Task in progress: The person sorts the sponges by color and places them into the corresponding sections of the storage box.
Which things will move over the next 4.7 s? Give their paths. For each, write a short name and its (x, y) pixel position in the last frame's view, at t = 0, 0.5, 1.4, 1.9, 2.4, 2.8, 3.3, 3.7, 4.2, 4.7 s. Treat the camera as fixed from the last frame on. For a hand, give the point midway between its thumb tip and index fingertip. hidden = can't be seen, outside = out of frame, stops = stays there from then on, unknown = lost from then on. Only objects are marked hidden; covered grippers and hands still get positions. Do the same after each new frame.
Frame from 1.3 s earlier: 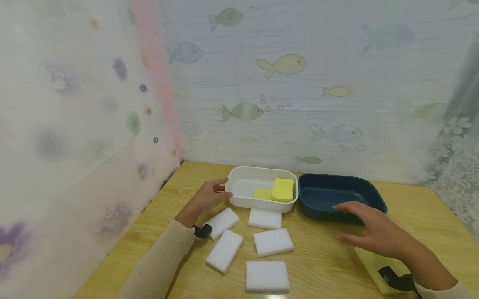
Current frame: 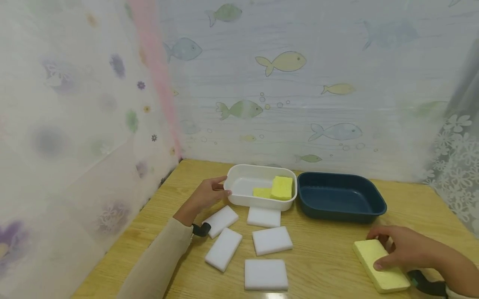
yellow sponge: (380, 266) (366, 263) (335, 253) (327, 250) (324, 249) (316, 237) (306, 222) (300, 210) (293, 199) (284, 188)
right hand: (368, 249) (356, 247) (327, 240) (326, 243) (323, 244) (316, 234) (306, 221) (300, 210) (292, 199) (283, 189)

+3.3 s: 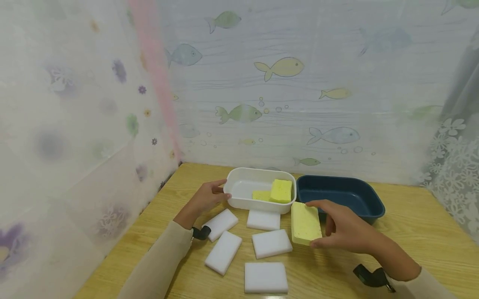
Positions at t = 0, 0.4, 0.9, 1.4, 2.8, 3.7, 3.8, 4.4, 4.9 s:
yellow sponge: (305, 223) (299, 212) (292, 201) (283, 190) (264, 183) (259, 182) (259, 182) (259, 185) (259, 188)
right hand: (306, 223) (299, 212) (291, 202) (282, 192) (263, 182) (259, 183) (258, 183) (259, 185) (258, 188)

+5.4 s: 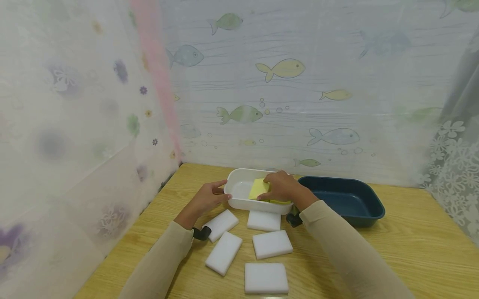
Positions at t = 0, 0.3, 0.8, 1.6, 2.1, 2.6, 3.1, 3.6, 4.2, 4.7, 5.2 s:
right hand: (258, 190) (259, 188) (270, 183) (320, 187) (353, 196) (354, 200) stops

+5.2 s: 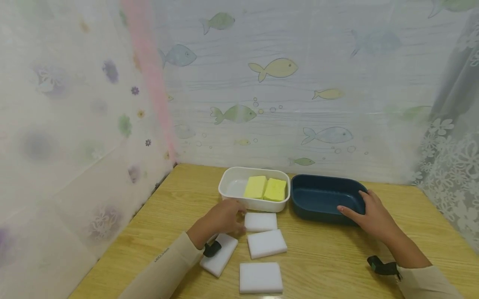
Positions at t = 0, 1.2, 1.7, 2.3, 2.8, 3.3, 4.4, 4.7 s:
white sponge: (260, 222) (259, 219) (266, 212) (280, 200) (297, 192) (310, 191) (316, 192) (314, 193)
left hand: (244, 222) (244, 218) (250, 211) (264, 198) (281, 191) (295, 188) (301, 193) (299, 193)

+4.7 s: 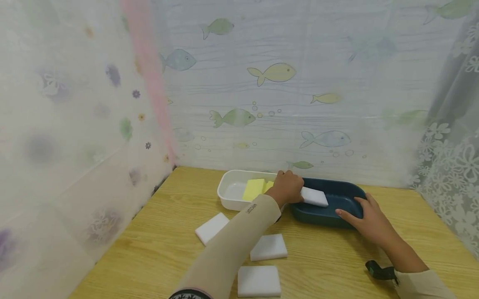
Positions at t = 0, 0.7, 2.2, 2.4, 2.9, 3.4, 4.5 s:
left hand: (298, 197) (298, 196) (259, 209) (258, 218) (257, 230) (258, 241) (255, 247)

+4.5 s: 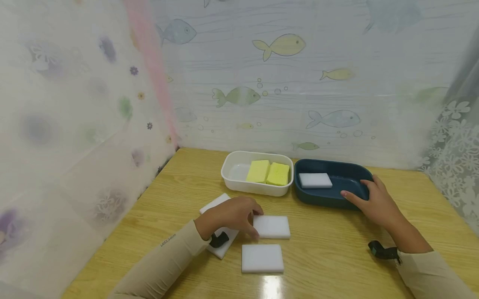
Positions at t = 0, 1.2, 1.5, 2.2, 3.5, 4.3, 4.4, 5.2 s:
white sponge: (271, 227) (287, 205) (293, 197) (304, 185) (321, 171) (319, 175) stops
left hand: (259, 227) (273, 206) (278, 198) (290, 186) (309, 174) stops

